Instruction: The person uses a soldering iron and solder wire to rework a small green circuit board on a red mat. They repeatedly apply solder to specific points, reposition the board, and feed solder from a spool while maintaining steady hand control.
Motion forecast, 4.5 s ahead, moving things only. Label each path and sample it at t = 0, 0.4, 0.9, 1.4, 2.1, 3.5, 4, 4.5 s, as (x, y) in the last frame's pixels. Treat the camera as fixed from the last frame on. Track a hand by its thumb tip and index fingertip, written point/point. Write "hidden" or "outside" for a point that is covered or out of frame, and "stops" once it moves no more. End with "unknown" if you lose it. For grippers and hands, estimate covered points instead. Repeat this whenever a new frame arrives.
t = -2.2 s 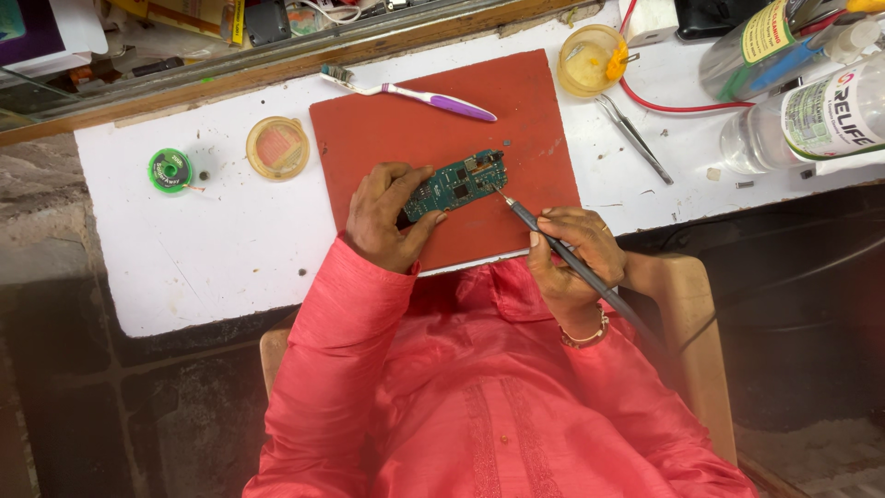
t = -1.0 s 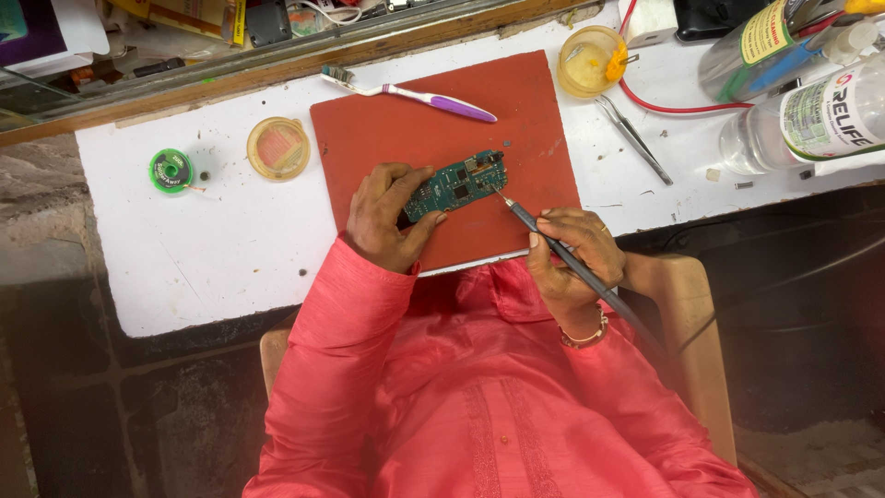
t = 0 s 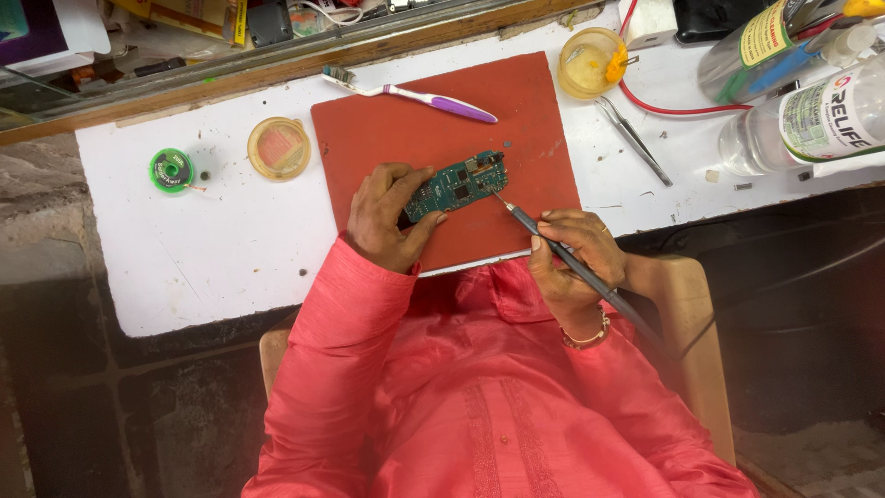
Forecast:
gray soldering iron: (567, 257) (566, 258) (569, 257) (574, 254) (610, 233) (697, 245) (684, 218) (648, 201)
left hand: (441, 220)/(428, 171) (441, 219)/(428, 170) (441, 219)/(429, 171) (440, 217)/(427, 169) (443, 209)/(426, 162) (451, 183)/(436, 137) (436, 158)/(424, 126) (494, 108)/(499, 100)
right hand: (536, 231)/(543, 226) (532, 232)/(541, 227) (535, 230)/(545, 225) (541, 228)/(554, 223) (586, 219)/(599, 210) (677, 228)/(690, 218) (651, 198)/(660, 188) (621, 182)/(632, 170)

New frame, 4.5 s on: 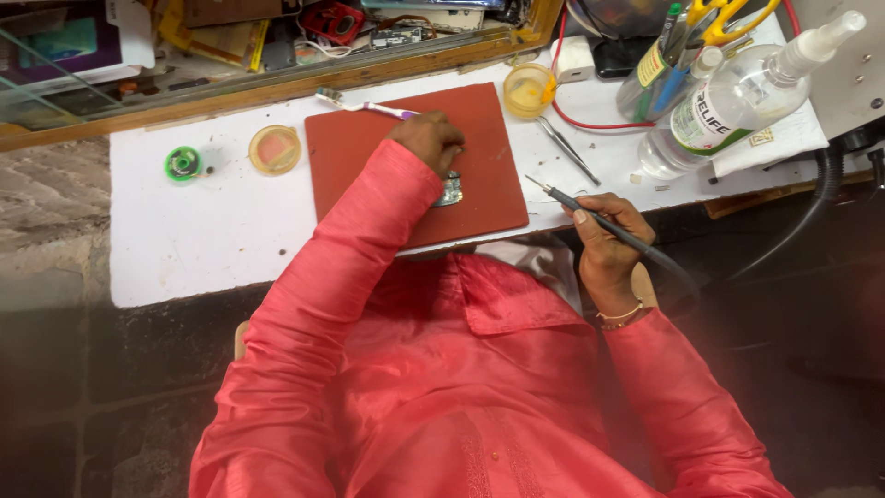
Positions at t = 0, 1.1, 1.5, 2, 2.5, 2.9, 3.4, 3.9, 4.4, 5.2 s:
gray soldering iron: (600, 220) (597, 225) (599, 224) (602, 226) (604, 238) (579, 247) stops
tiny metal component: (465, 151) (465, 151) (465, 151) (465, 151) (465, 151) (465, 151) (490, 213) stops
left hand: (466, 143)/(471, 137) (470, 148)/(465, 144) (473, 156)/(470, 152) (489, 215)/(488, 211) (475, 227)/(477, 220) (478, 230)/(484, 218) stops
right hand: (576, 204)/(584, 193) (572, 211)/(580, 201) (575, 210)/(582, 202) (578, 213)/(584, 204) (577, 223)/(581, 215) (559, 235)/(562, 229) (553, 238)/(557, 232) stops

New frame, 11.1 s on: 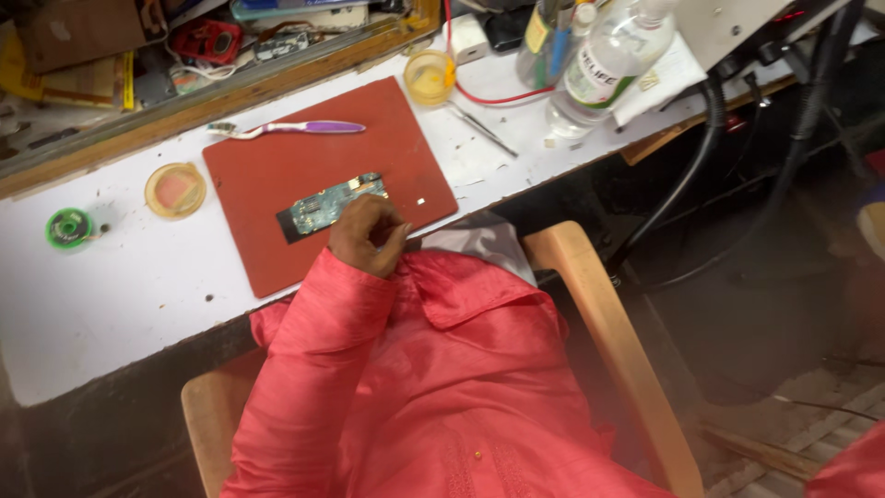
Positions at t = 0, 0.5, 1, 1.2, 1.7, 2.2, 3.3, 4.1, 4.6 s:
gray soldering iron: hidden hidden (746, 196) (738, 212) (634, 222) (531, 206) (519, 214) stops
green solder wire spool: (69, 228) (69, 228) (69, 228) (74, 231) (282, 245) (385, 213) stops
left hand: (404, 226)/(394, 222) (346, 235)/(335, 230) (103, 227)/(50, 178) (119, 225)/(80, 182) (321, 237)/(287, 217) (408, 213)/(396, 196) (415, 215)/(396, 191) (411, 220)/(397, 193) (406, 215)/(392, 190)

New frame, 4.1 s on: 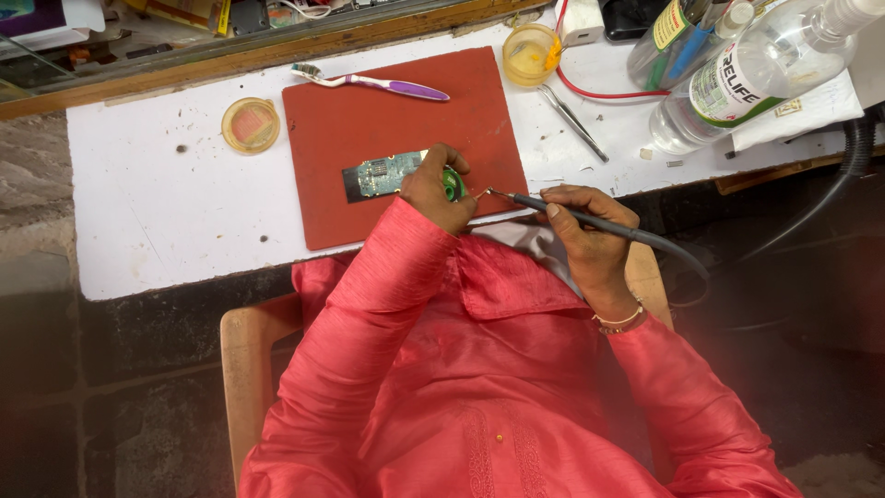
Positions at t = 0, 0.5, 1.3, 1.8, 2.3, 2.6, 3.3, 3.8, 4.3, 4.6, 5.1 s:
gray soldering iron: (581, 217) (578, 218) (579, 220) (581, 217) (579, 220) (577, 218) (577, 218) (580, 216) (582, 213) (603, 210) (867, 291)
green solder wire spool: (449, 184) (447, 185) (451, 186) (452, 183) (451, 184) (451, 181) (457, 177) (433, 166) (116, 191) (134, 196) (147, 188)
left hand: (468, 200)/(460, 170) (464, 194)/(456, 165) (473, 188)/(462, 161) (469, 181)/(461, 157) (468, 183)/(459, 156) (471, 177)/(460, 151) (475, 174)/(467, 149) (463, 156)/(447, 130) (140, 155)/(95, 137) (132, 144)/(120, 146) (132, 148)/(101, 147)
right hand: (550, 205)/(549, 196) (548, 206)/(547, 198) (546, 204)/(545, 197) (550, 203)/(551, 194) (545, 206)/(545, 200) (544, 205)/(545, 198) (545, 203)/(546, 197) (545, 197)/(544, 190) (550, 194)/(549, 184) (577, 192)/(577, 183) outside

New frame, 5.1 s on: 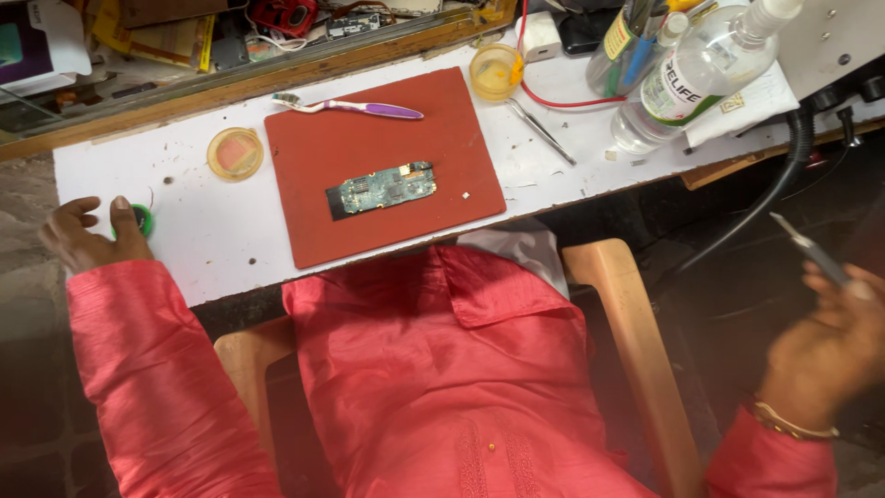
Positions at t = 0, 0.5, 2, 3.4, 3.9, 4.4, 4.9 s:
gray soldering iron: (834, 271) (809, 302) (670, 293) outside (884, 92) (703, 108) (529, 124)
left hand: (119, 184)/(88, 186) (379, 222)/(372, 218) (439, 302)/(442, 293) (430, 267)/(425, 259) (436, 268)/(433, 268) (434, 265)/(431, 261) (438, 271)/(434, 260)
right hand: (857, 285)/(854, 275) (807, 299)/(808, 292) (654, 281)/(651, 271) outside unknown

